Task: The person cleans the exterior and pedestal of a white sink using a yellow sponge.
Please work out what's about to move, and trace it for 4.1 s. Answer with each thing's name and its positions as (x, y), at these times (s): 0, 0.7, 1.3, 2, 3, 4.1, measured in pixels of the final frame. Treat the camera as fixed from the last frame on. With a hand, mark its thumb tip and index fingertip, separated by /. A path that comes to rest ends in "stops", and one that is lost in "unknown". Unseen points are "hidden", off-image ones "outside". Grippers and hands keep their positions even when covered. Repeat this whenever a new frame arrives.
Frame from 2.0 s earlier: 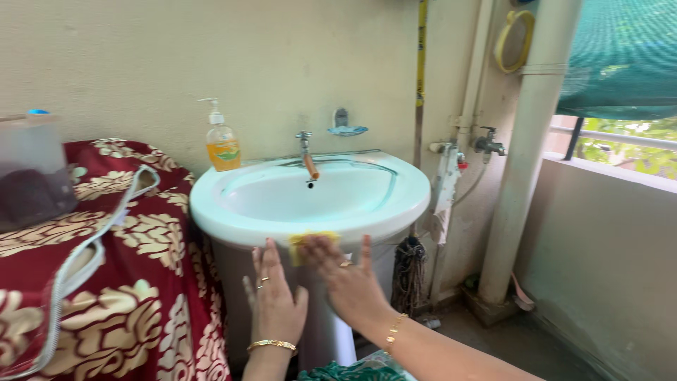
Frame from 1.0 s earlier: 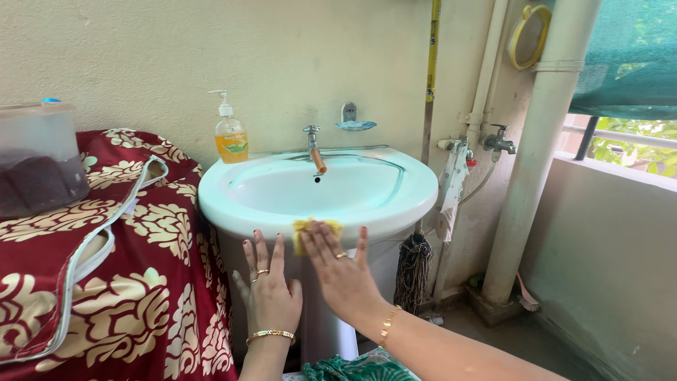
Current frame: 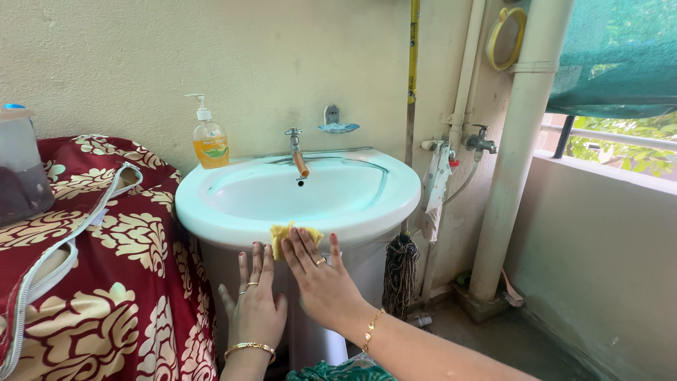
yellow sponge: (294, 238) (352, 235) (364, 220) (349, 227) (363, 219) (338, 237)
left hand: (278, 295)/(266, 243) (285, 299)/(269, 246) stops
right hand: (306, 282)/(291, 240) (337, 283)/(352, 230) (337, 272)/(361, 215) (324, 282)/(352, 226) (332, 260)/(368, 217) (314, 291)/(342, 237)

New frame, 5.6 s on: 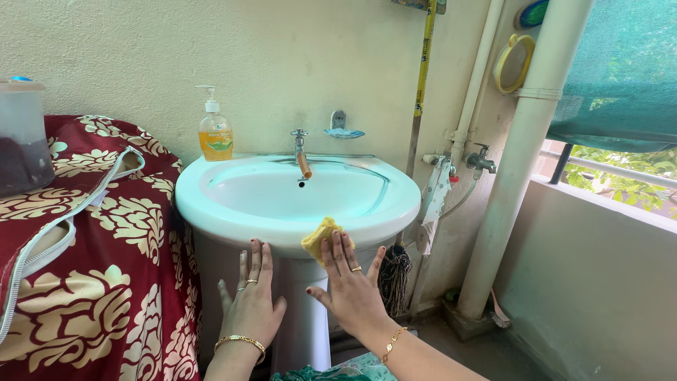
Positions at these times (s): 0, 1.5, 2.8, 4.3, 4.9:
yellow sponge: (323, 239) (293, 239) (267, 240) (343, 235) (354, 230)
left hand: (281, 300)/(265, 243) (317, 287)/(289, 244) (299, 283)/(272, 241) (334, 270)/(340, 234) (353, 275)/(351, 229)
right hand: (308, 287)/(332, 236) (297, 309)/(298, 244) (294, 284)/(282, 240) (358, 265)/(351, 227) (364, 291)/(364, 238)

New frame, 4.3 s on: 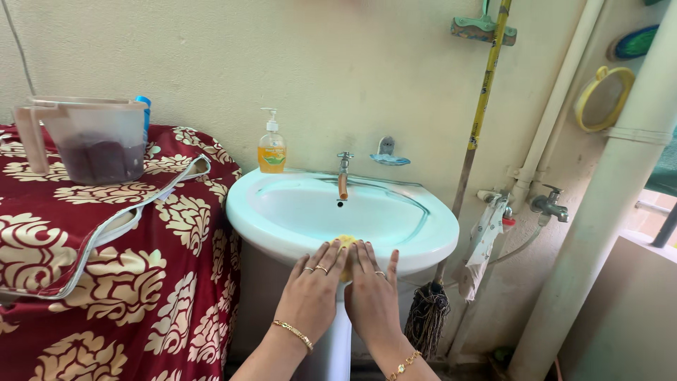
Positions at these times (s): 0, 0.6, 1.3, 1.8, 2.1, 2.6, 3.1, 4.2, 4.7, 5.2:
yellow sponge: (346, 252) (360, 249) (351, 256) (352, 251) (303, 238) (356, 248) (312, 235) (308, 241) (360, 250) (345, 249)
left hand: (329, 282)/(342, 250) (350, 292)/(356, 247) (359, 298)/(345, 247) (357, 288)/(347, 239) (319, 258)/(303, 227) (368, 280)/(356, 238) (327, 251)/(311, 224) (325, 257)/(307, 230) (373, 281)/(360, 236) (370, 278)/(349, 236)
right hand: (357, 284)/(357, 245) (361, 311)/(369, 259) (412, 359)/(423, 313) (409, 343)/(424, 302) (407, 346)/(420, 303) (394, 372)/(392, 332) (392, 370)/(388, 329) (400, 352)/(400, 312) stops

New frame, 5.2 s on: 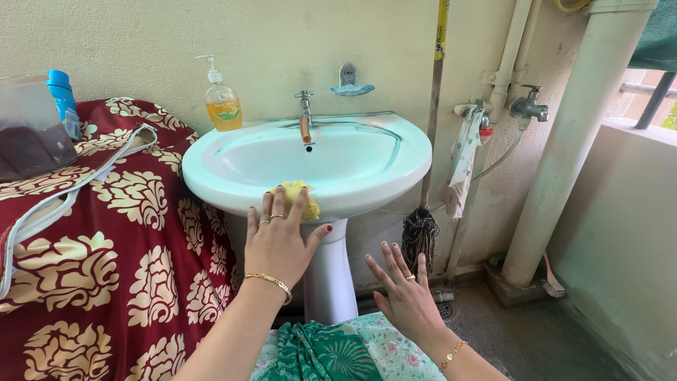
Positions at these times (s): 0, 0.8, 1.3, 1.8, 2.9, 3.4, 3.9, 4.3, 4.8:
yellow sponge: (295, 201) (258, 198) (298, 201) (302, 201) (267, 206) (282, 209) (295, 209) stops
left hand: (326, 225)/(299, 188) (291, 208)/(257, 182) (327, 222)/(298, 183) (332, 224)/(303, 185) (308, 238)/(267, 195) (320, 252)/(291, 205) (310, 239)/(292, 195) (286, 243)/(268, 190) (284, 233)/(285, 192)
right hand: (376, 294)/(369, 256) (380, 291)/(374, 255) (381, 290)/(375, 253) (385, 292)/(377, 251) (386, 290)/(388, 245) (377, 283)/(374, 255) (326, 255)/(325, 218) (291, 236)/(292, 195) (294, 228)/(296, 192)

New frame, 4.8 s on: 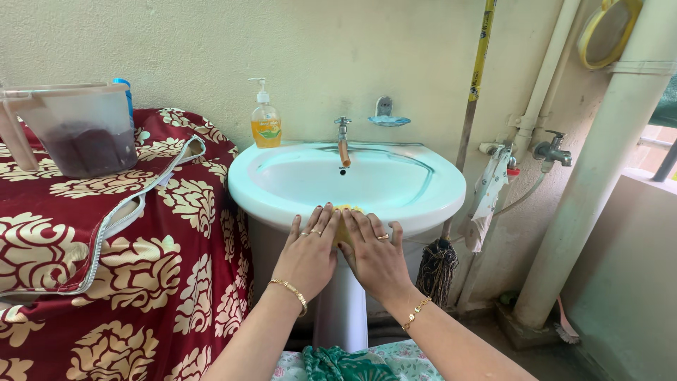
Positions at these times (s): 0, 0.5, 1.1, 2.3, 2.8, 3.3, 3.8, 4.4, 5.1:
yellow sponge: (344, 223) (342, 223) (339, 222) (388, 220) (360, 228) (311, 217) (371, 222) (318, 211) (386, 220)
left hand: (331, 251)/(335, 211) (327, 264)/(323, 211) (329, 273)/(321, 216) (329, 282)/(322, 227) (323, 279)/(315, 224) (305, 268)/(292, 217) (310, 273)/(298, 219) (310, 269)/(291, 221) (314, 276)/(299, 226)
right hand: (342, 246)/(346, 212) (334, 246)/(340, 212) (330, 238)/(331, 204) (372, 233)/(376, 202) (349, 248)/(348, 227) (312, 251)/(298, 224) (369, 254)/(360, 219) (316, 255)/(299, 218) (364, 262)/(380, 216)

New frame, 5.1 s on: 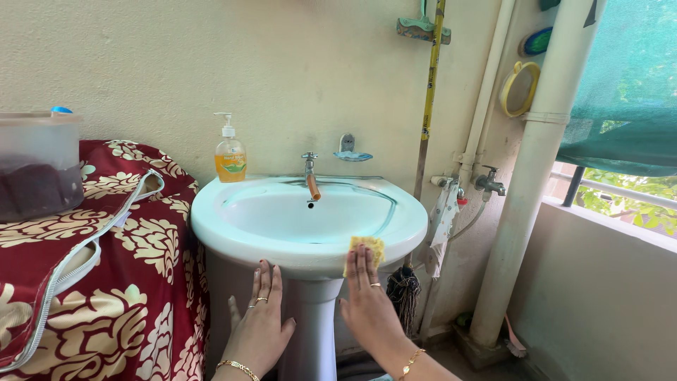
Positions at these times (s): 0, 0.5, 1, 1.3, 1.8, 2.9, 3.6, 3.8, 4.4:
yellow sponge: (364, 254) (303, 258) (323, 256) (363, 256) (373, 257) (369, 269) (298, 261) (298, 262) (356, 265)
left hand: (292, 321)/(274, 266) (288, 316)/(273, 268) (288, 317)/(270, 265) (289, 320)/(270, 266) (287, 321)/(278, 266) (289, 320)/(277, 265) (280, 316)/(265, 260) (282, 317)/(263, 258) (288, 320)/(269, 261)
right hand: (343, 299)/(358, 251) (298, 307)/(286, 266) (329, 295)/(313, 255) (364, 283)/(356, 248) (363, 292)/(369, 253) (372, 304)/(360, 266) (295, 310)/(281, 274) (303, 309)/(285, 273) (349, 305)/(348, 262)

